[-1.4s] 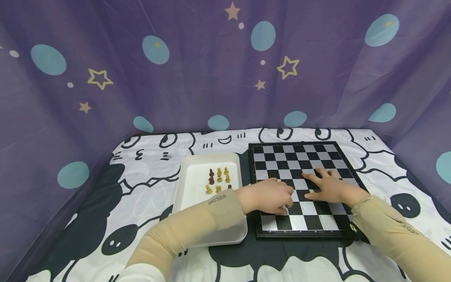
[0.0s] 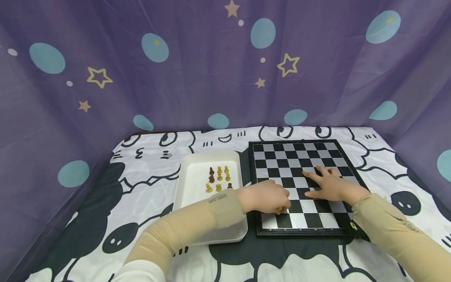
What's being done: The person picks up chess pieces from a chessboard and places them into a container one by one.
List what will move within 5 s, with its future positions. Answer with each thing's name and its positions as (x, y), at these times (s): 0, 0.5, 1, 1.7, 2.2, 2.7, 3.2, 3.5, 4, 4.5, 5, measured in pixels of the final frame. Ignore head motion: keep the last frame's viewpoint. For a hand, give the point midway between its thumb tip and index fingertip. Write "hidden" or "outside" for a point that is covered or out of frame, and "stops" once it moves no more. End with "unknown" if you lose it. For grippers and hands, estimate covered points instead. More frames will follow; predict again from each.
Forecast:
yellow chess piece: hidden (280, 206) (279, 206) (279, 204) (280, 199) (277, 196) (268, 196) (261, 193) (246, 188) (236, 191) (232, 196)
left hand: (275, 213) (274, 207) (275, 207) (275, 206) (275, 201) (272, 199) (262, 199) (254, 196) (240, 192) (229, 195) (224, 199)

